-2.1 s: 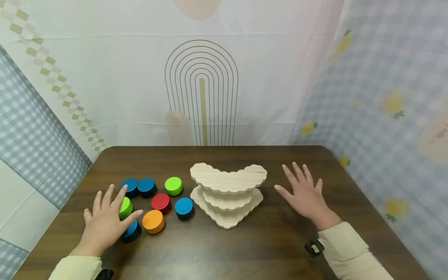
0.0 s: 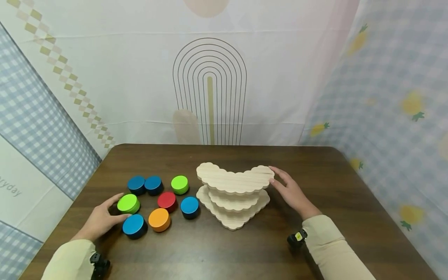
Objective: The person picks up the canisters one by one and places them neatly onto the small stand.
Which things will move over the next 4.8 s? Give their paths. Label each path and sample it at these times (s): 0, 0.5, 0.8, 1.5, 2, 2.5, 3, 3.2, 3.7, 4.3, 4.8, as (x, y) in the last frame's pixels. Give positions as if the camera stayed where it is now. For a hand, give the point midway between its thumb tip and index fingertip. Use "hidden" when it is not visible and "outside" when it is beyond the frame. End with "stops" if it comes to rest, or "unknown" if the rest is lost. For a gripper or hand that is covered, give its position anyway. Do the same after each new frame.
lime green round canister: (128, 205) (128, 205) (128, 205) (119, 200) (120, 190) (135, 183) (158, 176) (167, 173) (191, 166) (218, 163) (238, 161)
left hand: (129, 204) (131, 203) (132, 204) (123, 200) (124, 191) (138, 183) (161, 175) (170, 172) (194, 166) (221, 164) (241, 161)

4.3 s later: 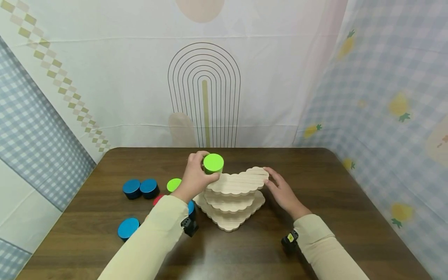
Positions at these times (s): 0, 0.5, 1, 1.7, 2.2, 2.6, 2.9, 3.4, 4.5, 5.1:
lime green round canister: (214, 164) (233, 162) (249, 165) (258, 170) stops
left hand: (216, 165) (236, 162) (252, 165) (261, 170) (262, 170) (261, 169) (259, 166) (236, 164) (177, 176) (153, 184)

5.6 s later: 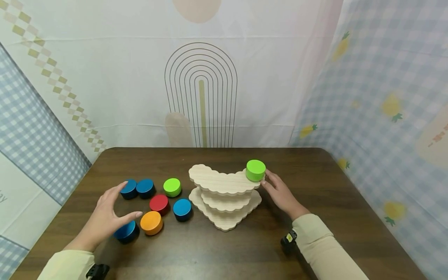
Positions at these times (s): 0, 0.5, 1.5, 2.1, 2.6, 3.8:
blue round canister: (127, 231) (127, 231) (127, 231) (126, 230) (123, 225) (161, 195)
left hand: (137, 196) (135, 211) (129, 225) (129, 228) (128, 223) (166, 194)

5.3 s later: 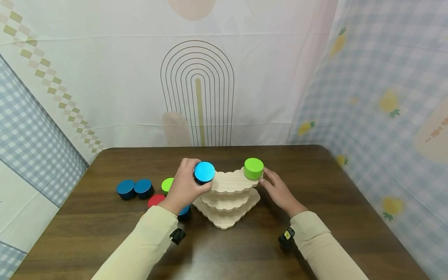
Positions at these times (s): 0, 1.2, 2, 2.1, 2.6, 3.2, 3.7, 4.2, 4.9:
blue round canister: (204, 173) (234, 174) (239, 175) stops
left hand: (208, 174) (238, 174) (242, 175) (243, 175) (243, 173) (241, 171) (220, 167) (196, 165) (167, 176)

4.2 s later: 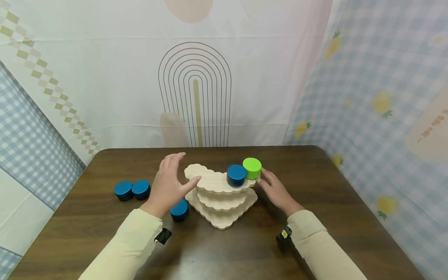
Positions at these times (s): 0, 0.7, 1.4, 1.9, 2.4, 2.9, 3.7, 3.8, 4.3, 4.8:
left hand: (194, 165) (165, 176) (153, 193) (152, 205) (156, 215) (155, 218) (155, 221) (155, 222) (155, 224) (154, 216)

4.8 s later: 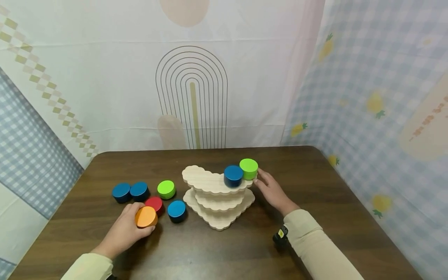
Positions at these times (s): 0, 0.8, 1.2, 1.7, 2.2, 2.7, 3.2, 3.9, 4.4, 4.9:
orange round canister: (146, 218) (159, 202) (170, 196) (183, 187) (195, 179) (206, 176) (211, 176) (215, 177) stops
left hand: (153, 218) (165, 201) (176, 194) (188, 186) (200, 178) (211, 178) (215, 178) (218, 177) (214, 172) (192, 169)

